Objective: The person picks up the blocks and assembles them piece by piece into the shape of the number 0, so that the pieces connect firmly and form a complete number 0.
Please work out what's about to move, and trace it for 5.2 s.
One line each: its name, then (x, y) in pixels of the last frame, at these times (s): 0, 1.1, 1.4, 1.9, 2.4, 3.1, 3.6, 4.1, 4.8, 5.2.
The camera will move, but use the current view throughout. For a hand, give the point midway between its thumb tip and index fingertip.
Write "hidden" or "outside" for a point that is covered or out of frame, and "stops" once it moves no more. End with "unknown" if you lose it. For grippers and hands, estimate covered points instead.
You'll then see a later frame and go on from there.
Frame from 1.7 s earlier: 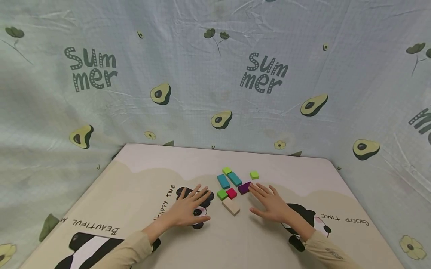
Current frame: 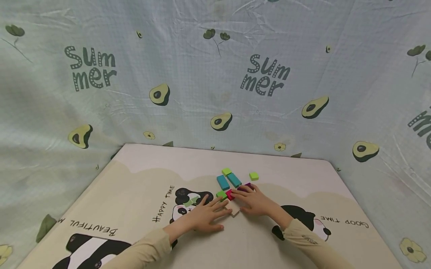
left hand: (225, 219) (226, 220) (227, 222) (228, 225) stops

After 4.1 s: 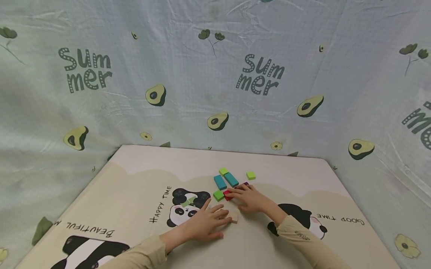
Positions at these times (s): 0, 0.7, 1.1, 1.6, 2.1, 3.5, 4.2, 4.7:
red square block: (228, 195) (228, 195) (229, 198) (230, 200) (232, 201) (243, 207) (246, 212) (246, 214)
right hand: (229, 200) (226, 198) (226, 198) (227, 201) (228, 202) (239, 208) (241, 214) (240, 216)

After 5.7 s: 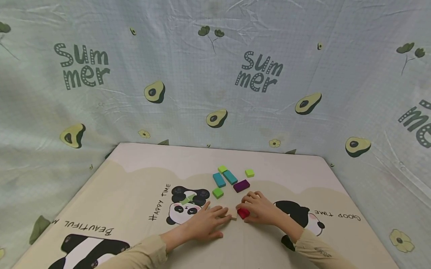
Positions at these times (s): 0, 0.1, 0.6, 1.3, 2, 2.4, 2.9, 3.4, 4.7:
green square block: (218, 193) (218, 193) (218, 193) (218, 193) (218, 193) (218, 193) (219, 194) (219, 196) (218, 204)
left hand: (225, 226) (226, 226) (225, 226) (226, 225) (225, 214) (220, 198) (218, 194) (218, 197) (216, 204)

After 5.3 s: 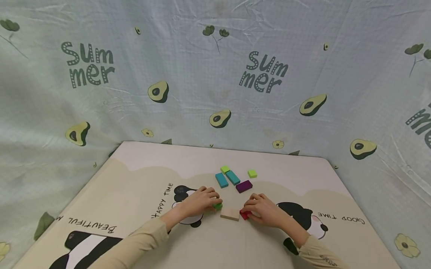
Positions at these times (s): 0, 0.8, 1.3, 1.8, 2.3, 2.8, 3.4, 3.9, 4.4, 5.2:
right hand: (242, 214) (242, 214) (241, 216) (241, 215) (241, 214) (242, 208) (240, 191) (238, 187) stops

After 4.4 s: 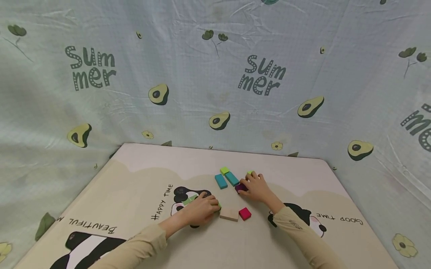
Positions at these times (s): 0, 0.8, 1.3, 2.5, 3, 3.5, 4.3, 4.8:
purple rectangular block: (241, 188) (241, 187) (242, 189) (243, 192) (246, 195) (249, 198) (249, 200) (247, 202)
right hand: (237, 188) (237, 188) (238, 190) (238, 193) (241, 195) (244, 198) (245, 201) (244, 204)

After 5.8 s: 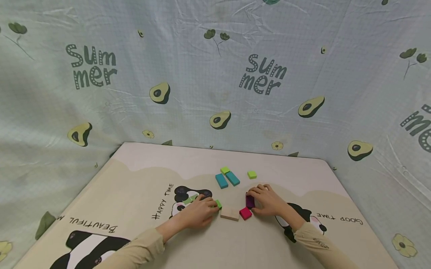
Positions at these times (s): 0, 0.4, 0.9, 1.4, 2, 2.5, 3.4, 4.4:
left hand: (214, 214) (214, 214) (214, 214) (214, 214) (214, 213) (215, 212) (213, 200) (219, 181)

